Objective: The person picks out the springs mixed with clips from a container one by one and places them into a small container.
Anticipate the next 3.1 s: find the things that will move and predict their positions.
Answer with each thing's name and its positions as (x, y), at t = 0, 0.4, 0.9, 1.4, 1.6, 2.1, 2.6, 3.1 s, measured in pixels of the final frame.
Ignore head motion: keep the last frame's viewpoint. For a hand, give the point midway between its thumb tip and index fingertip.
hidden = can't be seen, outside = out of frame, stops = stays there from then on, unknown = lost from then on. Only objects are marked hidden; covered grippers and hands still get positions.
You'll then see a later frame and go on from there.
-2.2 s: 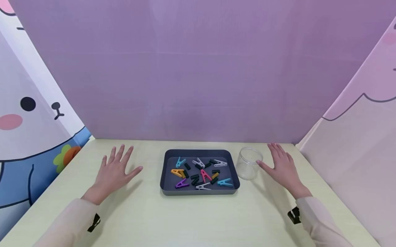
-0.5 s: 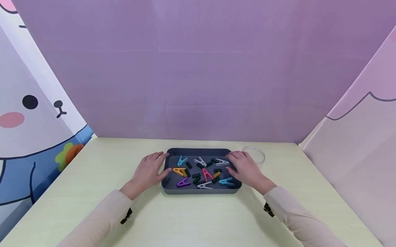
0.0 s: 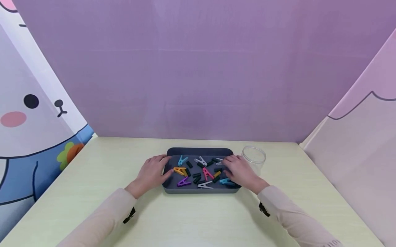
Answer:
gold spring: (217, 174) (217, 174) (217, 174) (217, 174) (217, 174) (217, 174) (218, 170) (221, 163)

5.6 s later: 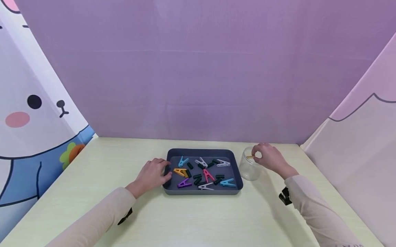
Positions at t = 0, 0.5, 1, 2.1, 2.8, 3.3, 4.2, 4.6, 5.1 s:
gold spring: (251, 157) (255, 177) stops
right hand: (254, 158) (253, 157) (253, 155) (231, 162) (223, 174) (221, 176) (221, 176) (221, 176) (222, 171)

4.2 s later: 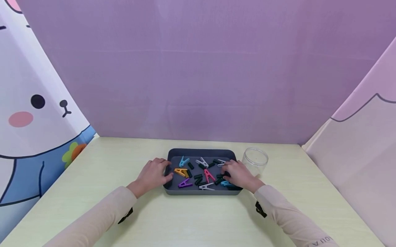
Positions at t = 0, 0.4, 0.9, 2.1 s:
black spring: (220, 176) (221, 175) (222, 170) (236, 152)
right hand: (222, 177) (222, 176) (223, 171) (237, 154)

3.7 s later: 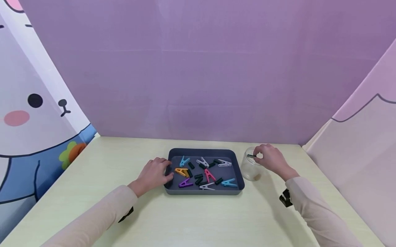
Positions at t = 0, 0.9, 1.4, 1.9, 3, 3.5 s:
black spring: (251, 156) (243, 166) stops
right hand: (254, 158) (254, 157) (249, 152) (238, 156) (221, 176) unknown

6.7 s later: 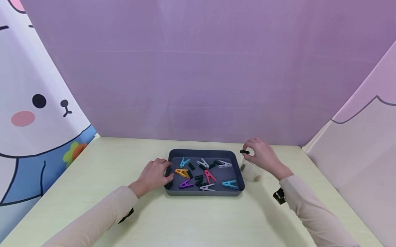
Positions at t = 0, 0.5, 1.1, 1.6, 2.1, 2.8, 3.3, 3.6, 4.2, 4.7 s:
black spring: (244, 152) (252, 154) (254, 156) (244, 174) (244, 174) (244, 174) (244, 174) hidden hidden hidden
right hand: (243, 153) (250, 155) (253, 157) (253, 157) (253, 157) (245, 153) (230, 161) (223, 166) (215, 167) (212, 166)

